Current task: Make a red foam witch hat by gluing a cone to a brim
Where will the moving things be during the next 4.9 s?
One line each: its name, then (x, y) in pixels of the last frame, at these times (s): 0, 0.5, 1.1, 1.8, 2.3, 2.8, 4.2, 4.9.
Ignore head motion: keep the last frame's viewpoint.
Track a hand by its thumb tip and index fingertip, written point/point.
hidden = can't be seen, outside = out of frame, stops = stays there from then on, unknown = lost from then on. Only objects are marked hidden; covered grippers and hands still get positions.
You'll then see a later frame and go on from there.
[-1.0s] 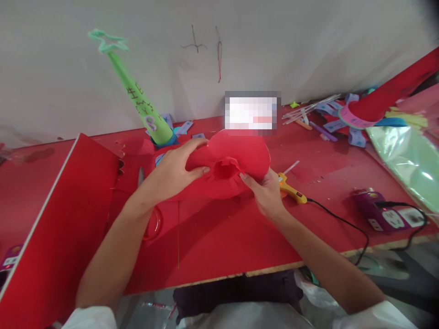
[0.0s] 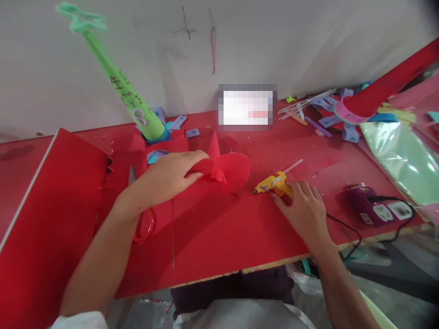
red foam witch hat (cone with brim): (217, 171) (225, 174) (223, 176) (223, 175) (223, 176) (223, 174) (225, 174) (229, 179)
yellow hot glue gun: (276, 182) (290, 170) (269, 167) (269, 166) (268, 165) (273, 166) (282, 183) (287, 184)
left hand: (202, 171)/(208, 163) (211, 178)/(215, 173) (211, 179)/(216, 175) (212, 179)/(216, 174) (211, 178)/(216, 175) (211, 178)/(215, 174) (210, 176)/(213, 176) (215, 179)/(230, 156)
right hand: (274, 192)/(285, 185) (277, 184)/(296, 192) (268, 179)/(275, 181) (268, 178)/(274, 180) (267, 177)/(272, 179) (271, 178)/(277, 177) (283, 196)/(287, 187) (226, 209)/(227, 180)

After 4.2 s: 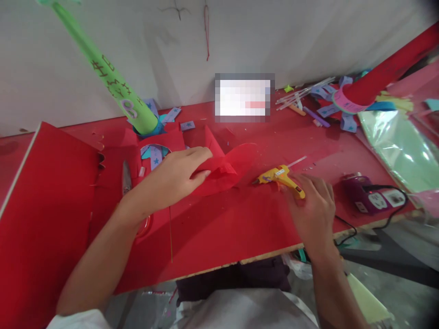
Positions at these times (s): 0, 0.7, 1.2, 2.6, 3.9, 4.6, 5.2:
red foam witch hat (cone with brim): (221, 167) (225, 172) (223, 175) (224, 179) (226, 180) stops
left hand: (206, 169)/(208, 169) (210, 172)/(225, 148) (212, 175)/(228, 151) (212, 174)/(229, 150) (214, 176)/(230, 151) stops
right hand: (280, 188)/(284, 179) (223, 203)/(223, 174) (222, 202)/(224, 172) (225, 208)/(227, 180) (228, 204)/(231, 177) (231, 203)/(235, 176) (229, 201)/(231, 179)

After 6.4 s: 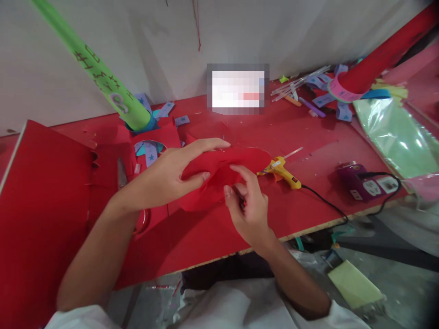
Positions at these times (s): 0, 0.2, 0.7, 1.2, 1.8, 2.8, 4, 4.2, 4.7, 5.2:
red foam witch hat (cone with brim): (221, 176) (221, 176) (222, 176) (220, 175) (220, 174) (206, 160) (217, 163) (217, 163) (212, 161) (210, 163)
right hand: (225, 188)/(227, 170) (226, 189)/(226, 172) (227, 187)/(227, 171) (227, 187)/(227, 170) (228, 185)/(226, 168) (226, 148)/(229, 126) (218, 166)/(216, 146) (217, 165)/(217, 146) (219, 164)/(219, 141) (221, 168)/(223, 135)

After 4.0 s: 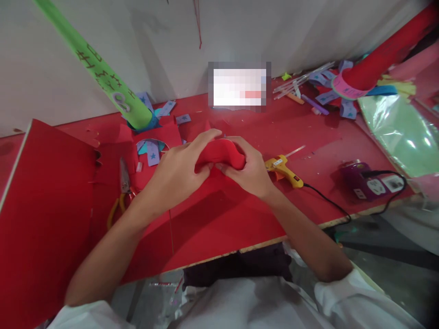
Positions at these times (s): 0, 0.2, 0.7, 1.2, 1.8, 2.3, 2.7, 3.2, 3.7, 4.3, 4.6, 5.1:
red foam witch hat (cone with brim): (218, 161) (218, 161) (213, 160) (211, 161) (213, 166) (210, 172) (214, 171) (214, 172) (207, 172) stops
yellow hot glue gun: (279, 164) (279, 164) (279, 164) (279, 164) (279, 164) (279, 164) (278, 166) (272, 164) (238, 164) stops
left hand: (205, 163)/(220, 134) (204, 163)/(218, 134) (199, 157)/(210, 127) (196, 152)/(206, 120) (204, 156)/(204, 160) stops
right hand: (219, 164)/(217, 144) (218, 163)/(218, 144) (220, 162)/(220, 139) (222, 166)/(224, 133) (233, 160)/(232, 144) (276, 167)/(279, 165) (278, 181)/(289, 173) (264, 182)/(277, 180) (251, 177)/(254, 164) (256, 178)/(256, 167) (257, 179)/(258, 172) (249, 179)/(258, 166)

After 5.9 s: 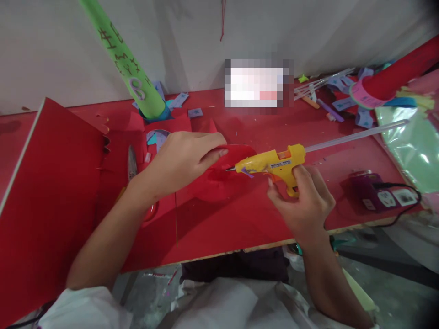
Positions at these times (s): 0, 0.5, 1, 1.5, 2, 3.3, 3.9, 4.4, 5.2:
yellow hot glue gun: (279, 161) (279, 162) (279, 164) (282, 165) (293, 173) (293, 178) stops
left hand: (220, 149)/(219, 155) (221, 149)/(219, 155) (220, 148)/(219, 156) (221, 149)/(218, 155) (221, 148)/(222, 154) (227, 160)/(222, 166) (228, 161)/(225, 168) (228, 160)/(224, 169) (226, 156)/(224, 164)
right hand: (272, 178)/(282, 167) (276, 180)/(282, 169) (275, 182)/(281, 169) (264, 184)/(285, 172) (283, 189)/(301, 176) (231, 194)/(226, 177) (232, 191)/(229, 172) (233, 190)/(229, 171) (228, 194)/(218, 179)

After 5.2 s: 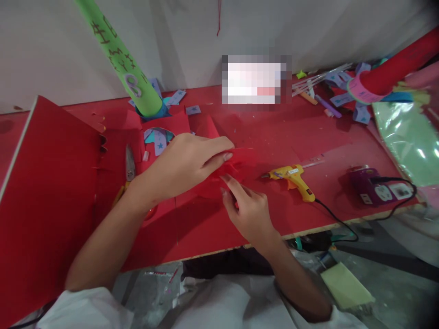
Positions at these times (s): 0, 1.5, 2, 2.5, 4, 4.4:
red foam witch hat (cone with brim): (224, 169) (225, 168) (225, 166) (225, 166) (225, 156) (225, 156)
left hand: (225, 153)/(223, 161) (226, 152)/(224, 161) (225, 151)/(221, 161) (226, 153)/(222, 162) (206, 152)/(233, 124) (206, 151)/(230, 124)
right hand: (228, 191)/(218, 177) (226, 188)/(219, 174) (225, 188)/(218, 170) (224, 188)/(217, 168) (232, 159)/(231, 139) (232, 159)/(232, 138)

